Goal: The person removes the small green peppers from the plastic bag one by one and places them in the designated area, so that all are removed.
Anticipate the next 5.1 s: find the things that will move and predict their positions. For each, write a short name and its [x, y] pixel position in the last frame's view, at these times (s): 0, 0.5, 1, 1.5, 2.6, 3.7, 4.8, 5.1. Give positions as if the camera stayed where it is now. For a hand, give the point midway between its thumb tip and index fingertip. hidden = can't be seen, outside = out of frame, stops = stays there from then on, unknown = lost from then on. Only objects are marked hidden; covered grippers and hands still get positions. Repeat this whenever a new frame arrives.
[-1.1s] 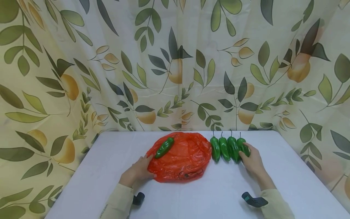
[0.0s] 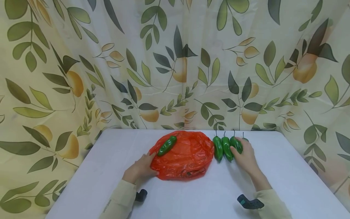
small green pepper: [167, 145] [167, 145] [167, 145] [167, 145] [166, 146] [176, 148] [189, 149] [194, 150]
right hand: [239, 142] [228, 144] [216, 149] [197, 149] [173, 145] [180, 146] [192, 145] [197, 147]

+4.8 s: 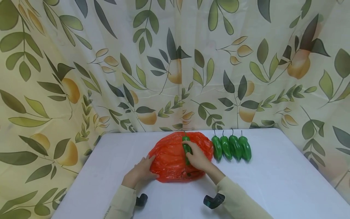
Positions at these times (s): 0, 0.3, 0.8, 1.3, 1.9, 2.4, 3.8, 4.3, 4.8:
small green pepper: [187, 150] [192, 151] [201, 155] [208, 154] [220, 148] [226, 146] [243, 143] [250, 141] [251, 142]
right hand: [190, 146] [195, 148] [205, 151] [212, 150] [224, 144] [231, 142] [248, 141] [254, 139] [257, 140]

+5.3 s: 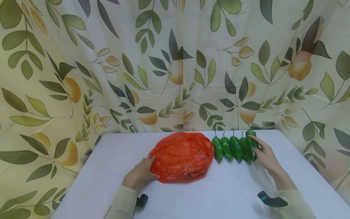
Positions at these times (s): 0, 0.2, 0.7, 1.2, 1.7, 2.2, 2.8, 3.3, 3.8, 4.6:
small green pepper: [253, 144] [254, 145] [259, 148] [258, 152] [257, 150] stops
right hand: [258, 142] [260, 142] [265, 144] [265, 147] [263, 148] [264, 148] [263, 148] [261, 147] [263, 145] [259, 142]

